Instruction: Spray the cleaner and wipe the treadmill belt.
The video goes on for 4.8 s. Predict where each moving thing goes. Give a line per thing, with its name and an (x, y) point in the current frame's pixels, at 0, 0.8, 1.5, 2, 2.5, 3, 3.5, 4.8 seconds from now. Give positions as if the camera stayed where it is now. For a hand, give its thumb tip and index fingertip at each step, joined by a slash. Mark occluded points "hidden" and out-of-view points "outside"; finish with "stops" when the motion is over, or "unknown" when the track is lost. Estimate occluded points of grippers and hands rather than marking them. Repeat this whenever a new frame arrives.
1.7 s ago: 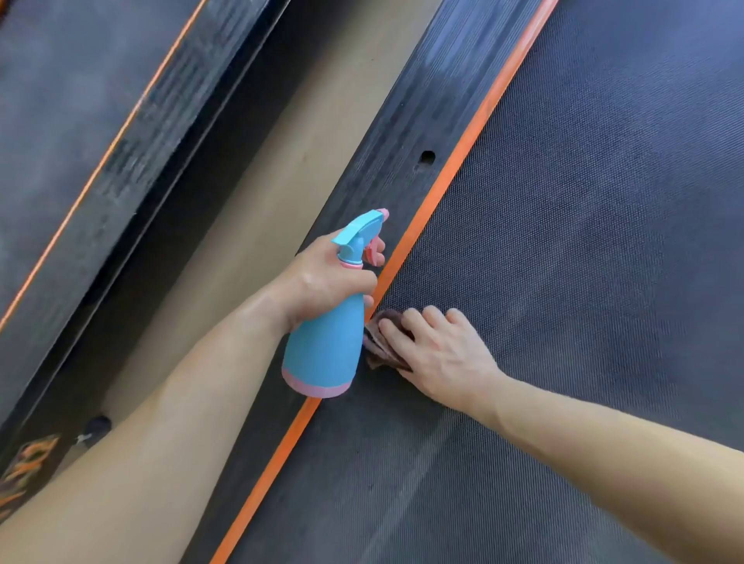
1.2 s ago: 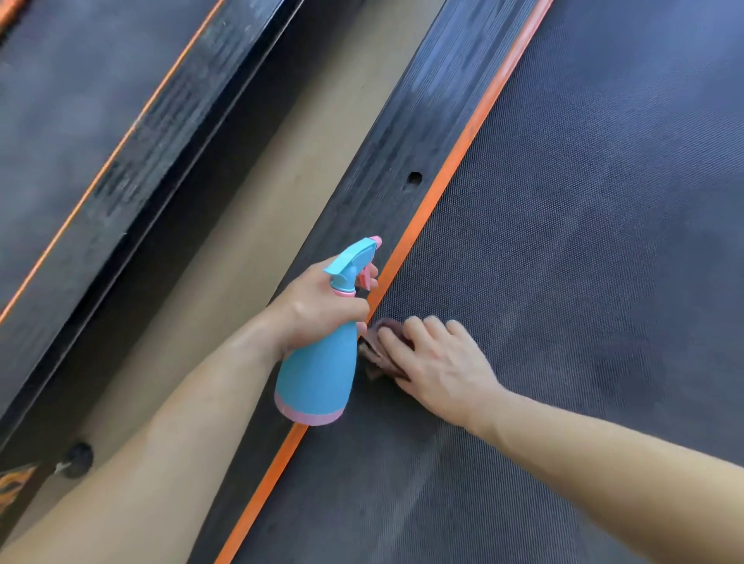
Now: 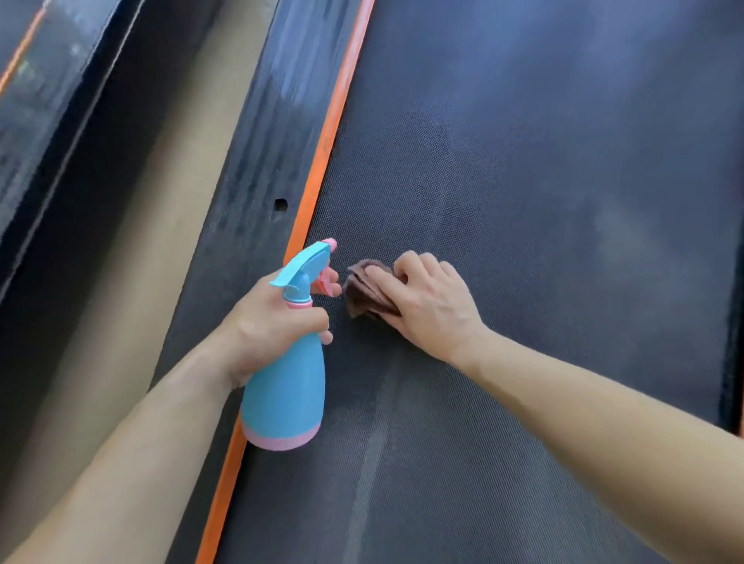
blue and pink spray bottle: (292, 358) (556, 376) (512, 361) (482, 335) (479, 329) (468, 334) (472, 368) (462, 366)
brown cleaning cloth: (369, 288) (658, 383) (625, 242) (584, 257) (571, 283) (552, 292) (559, 277) (630, 235)
left hand: (324, 323)/(344, 254) (615, 360)/(620, 334) (561, 336)/(579, 301) (521, 308)/(551, 265) (521, 304)/(547, 258) (509, 308)/(530, 267) (526, 336)/(532, 307) (508, 338)/(512, 298)
right hand: (378, 304)/(380, 270) (658, 401)/(674, 367) (625, 252)/(650, 226) (587, 270)/(602, 239) (576, 299)/(593, 265) (560, 311)/(571, 271) (558, 295)/(576, 262) (680, 201)/(677, 173)

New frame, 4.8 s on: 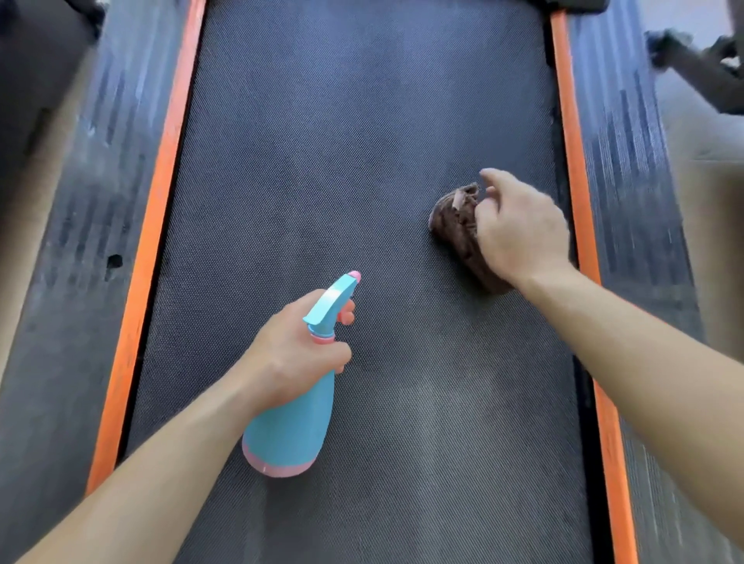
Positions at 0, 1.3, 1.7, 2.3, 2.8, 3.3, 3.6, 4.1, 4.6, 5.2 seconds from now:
blue and pink spray bottle: (305, 395) (286, 362) (285, 363) (372, 352) (441, 380) (406, 385) (379, 382) (395, 390) (370, 384) (375, 383)
brown cleaning cloth: (463, 233) (391, 275) (407, 205) (475, 276) (514, 393) (520, 265) (529, 194) (525, 318) (542, 233) (546, 202)
left hand: (342, 357)/(354, 315) (323, 328)/(334, 270) (319, 329)/(333, 265) (418, 325)/(434, 279) (487, 356)/(511, 333) (462, 361)/(476, 326) (425, 353)/(443, 321) (444, 362)/(458, 331) (418, 355)/(432, 320) (418, 353)/(440, 322)
right hand: (488, 197)/(485, 172) (386, 286)/(410, 265) (404, 214)/(425, 194) (468, 290)/(490, 269) (514, 410)/(532, 374) (530, 282)/(546, 259) (537, 201)/(555, 188) (523, 338)/(553, 308) (529, 233)/(557, 232) (538, 218)/(570, 185)

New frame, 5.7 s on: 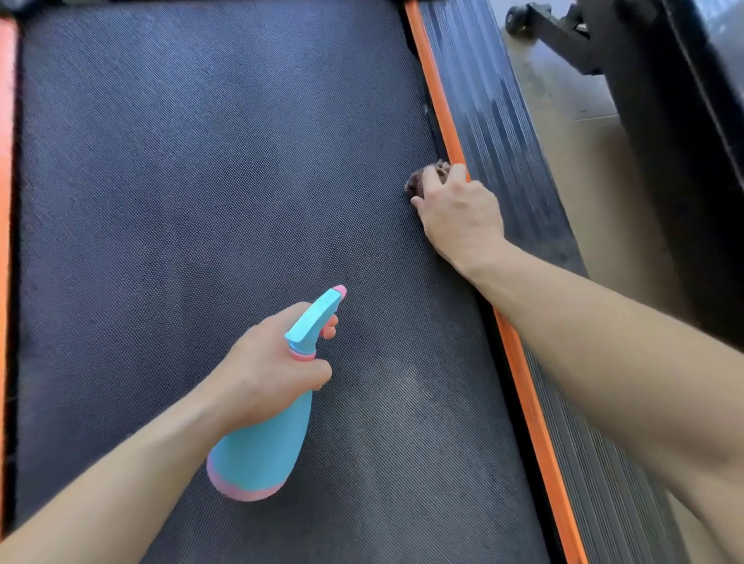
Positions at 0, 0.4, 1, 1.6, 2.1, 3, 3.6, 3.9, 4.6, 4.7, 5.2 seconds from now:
blue and pink spray bottle: (276, 416) (272, 417) (267, 405) (286, 390) (305, 396) (254, 409) (260, 415) (280, 412) (289, 409) (287, 410) (295, 425)
brown cleaning cloth: (422, 181) (432, 244) (432, 227) (430, 211) (435, 269) (382, 253) (391, 209) (422, 220) (431, 268) (423, 228) (434, 264)
left hand: (323, 374)/(338, 328) (321, 375)/(333, 331) (309, 363)/(328, 313) (326, 354)/(341, 300) (348, 360)/(363, 308) (300, 370)/(316, 307) (305, 374)/(322, 313) (325, 369)/(341, 317) (332, 369)/(348, 320) (331, 368)/(347, 315) (337, 382)/(356, 328)
right hand: (418, 196)/(438, 169) (434, 269)/(452, 238) (435, 239)/(453, 226) (429, 193)/(441, 185) (435, 292)/(436, 237) (398, 289)/(368, 240) (391, 223)/(407, 208) (422, 242)/(443, 236) (437, 286)/(452, 279) (431, 234)/(442, 227) (442, 270)/(459, 268)

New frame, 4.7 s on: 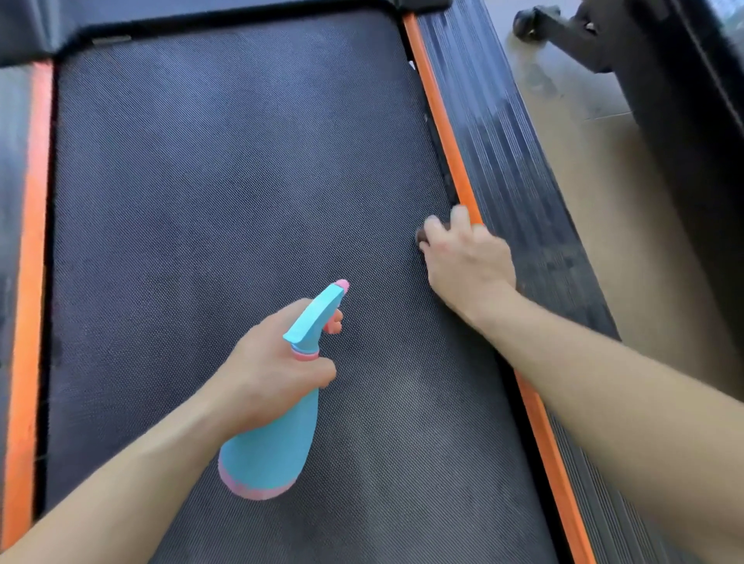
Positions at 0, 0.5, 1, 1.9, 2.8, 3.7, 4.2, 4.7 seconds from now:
blue and pink spray bottle: (284, 414) (293, 428) (298, 420) (295, 438) outside outside outside outside
brown cleaning cloth: (423, 235) (435, 270) (444, 307) (417, 265) (276, 378) (183, 411) (251, 455) (311, 522)
left hand: (327, 373)/(343, 322) (333, 386)/(353, 334) (340, 381)/(359, 333) (341, 400)/(358, 348) (169, 511)/(183, 437) outside outside outside
right hand: (431, 241)/(442, 233) (443, 276)/(460, 273) (449, 323)/(465, 318) (417, 274)/(434, 265) (285, 396)/(281, 347) (180, 432)/(205, 389) (248, 480)/(272, 432) (305, 549)/(333, 501)

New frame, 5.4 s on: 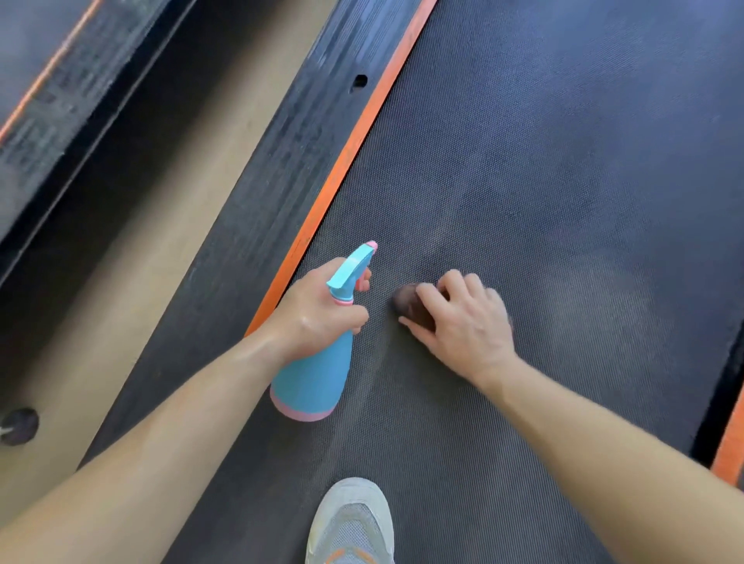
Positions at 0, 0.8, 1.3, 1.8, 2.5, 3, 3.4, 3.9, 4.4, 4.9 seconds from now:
blue and pink spray bottle: (323, 354) (328, 361) (303, 359) (268, 376) (249, 405) (226, 392) (224, 391) (225, 392) (230, 379) (233, 372)
brown cleaning cloth: (410, 303) (436, 232) (413, 249) (374, 272) (385, 213) (309, 274) (339, 220) (305, 283) (319, 255) (302, 301)
left hand: (357, 317)/(370, 284) (361, 319)/(373, 292) (340, 319)/(352, 278) (298, 334)/(307, 301) (281, 356)/(291, 331) (252, 352)/(262, 315) (252, 350)/(262, 307) (254, 348)/(262, 305) (259, 335)/(268, 288) (262, 331)/(271, 284)
right hand: (404, 316)/(431, 296) (428, 244)/(461, 233) (407, 258)/(439, 248) (370, 287)/(399, 274) (373, 214)/(410, 207) (308, 289)/(330, 271) (335, 231)/(361, 217) (306, 296)/(325, 283) (319, 267)/(341, 253) (312, 313)/(326, 297)

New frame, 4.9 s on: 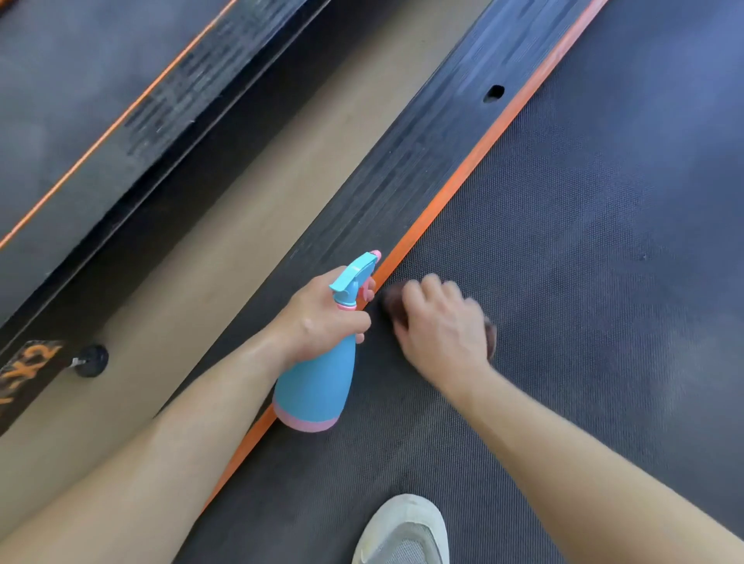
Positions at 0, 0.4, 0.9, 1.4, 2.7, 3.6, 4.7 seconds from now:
blue and pink spray bottle: (327, 359) (370, 379) (423, 387) (531, 393) (546, 410) (555, 435) (534, 389)
brown cleaning cloth: (396, 302) (492, 292) (564, 342) (660, 359) outside (661, 470) (718, 362)
left hand: (361, 325)/(375, 280) (413, 347)/(429, 303) (475, 368)/(495, 323) (586, 387)/(602, 362) (596, 402)/(633, 383) (618, 437)/(642, 420) (595, 382)/(628, 347)
right hand: (403, 316)/(421, 303) (487, 304)/(516, 299) (557, 357)/(590, 357) (646, 372)/(687, 380) (733, 336)/outside (643, 481)/(688, 500) (704, 372)/outside

